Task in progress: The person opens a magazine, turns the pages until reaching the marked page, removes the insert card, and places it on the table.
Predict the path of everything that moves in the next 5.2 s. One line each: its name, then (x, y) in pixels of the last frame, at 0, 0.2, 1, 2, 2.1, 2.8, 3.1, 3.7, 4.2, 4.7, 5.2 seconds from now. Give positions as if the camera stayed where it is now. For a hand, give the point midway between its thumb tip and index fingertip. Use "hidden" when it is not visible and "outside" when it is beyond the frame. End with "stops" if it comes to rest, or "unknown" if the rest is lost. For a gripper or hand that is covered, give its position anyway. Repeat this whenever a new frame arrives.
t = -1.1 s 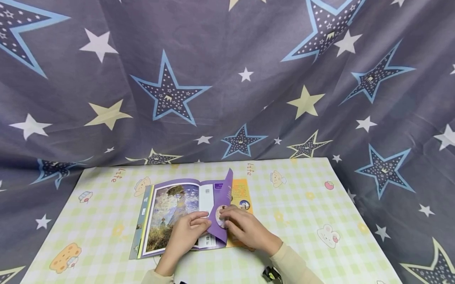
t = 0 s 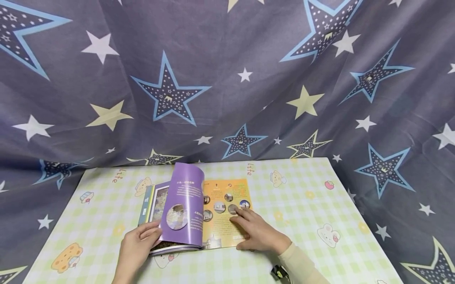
left hand: (157, 224) (147, 227) (138, 235) (160, 219) (165, 217) (200, 218) (199, 219) (167, 222) (146, 230) (137, 236) (138, 236)
right hand: (228, 230) (228, 231) (233, 226) (230, 210) (228, 210) (214, 219) (213, 220) (225, 220) (230, 231) (231, 232) (237, 221)

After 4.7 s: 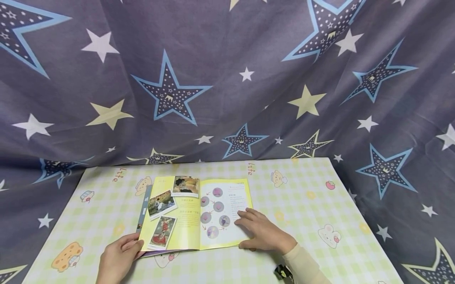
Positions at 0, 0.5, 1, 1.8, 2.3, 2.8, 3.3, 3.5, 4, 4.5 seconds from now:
left hand: (138, 236) (138, 236) (140, 230) (177, 214) (198, 216) (197, 218) (169, 220) (155, 225) (140, 233) (138, 235)
right hand: (231, 232) (238, 221) (239, 210) (225, 210) (216, 216) (214, 218) (226, 218) (230, 224) (231, 231) (233, 232)

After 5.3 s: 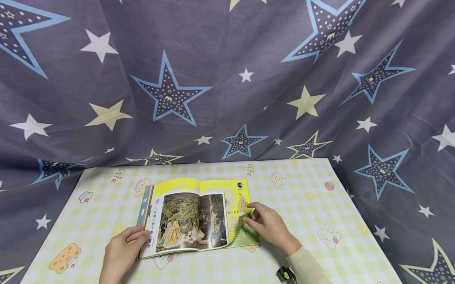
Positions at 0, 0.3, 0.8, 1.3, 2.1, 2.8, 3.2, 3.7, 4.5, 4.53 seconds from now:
left hand: (144, 226) (157, 218) (179, 213) (197, 217) (175, 218) (141, 233) (137, 238) (137, 236) (155, 223) (156, 222)
right hand: (238, 212) (233, 211) (223, 211) (215, 217) (222, 219) (228, 233) (229, 233) (236, 223) (233, 209) (232, 209)

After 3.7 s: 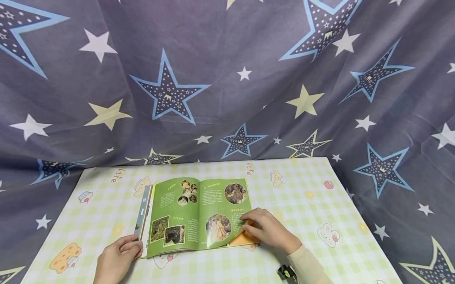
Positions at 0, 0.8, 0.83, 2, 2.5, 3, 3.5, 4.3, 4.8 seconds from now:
left hand: (137, 235) (154, 222) (156, 221) (198, 214) (182, 215) (155, 223) (139, 233) (136, 238) (137, 231)
right hand: (235, 222) (232, 208) (232, 208) (213, 214) (221, 215) (229, 221) unknown

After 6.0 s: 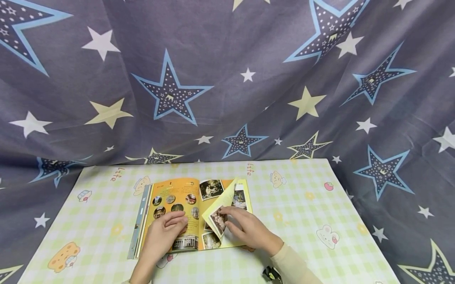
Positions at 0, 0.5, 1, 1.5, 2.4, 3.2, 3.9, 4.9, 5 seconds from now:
left hand: (182, 214) (197, 216) (186, 216) (153, 226) (133, 240) (145, 226) (180, 215) (200, 217) (199, 217)
right hand: (217, 215) (213, 219) (219, 215) (226, 224) (227, 232) (238, 213) (228, 209) (215, 222) (216, 221)

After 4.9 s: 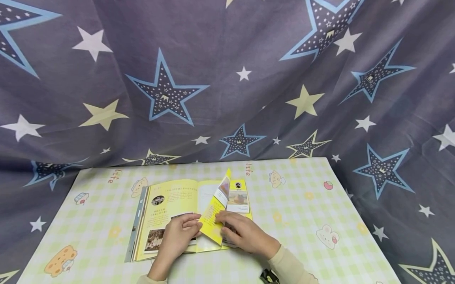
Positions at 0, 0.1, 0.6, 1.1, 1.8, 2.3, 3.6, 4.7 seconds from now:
left hand: (197, 218) (196, 218) (174, 220) (146, 233) (132, 240) (132, 237) (158, 220) (192, 218)
right hand: (213, 223) (213, 222) (221, 222) (224, 230) (226, 232) (224, 233) (229, 208) (211, 218)

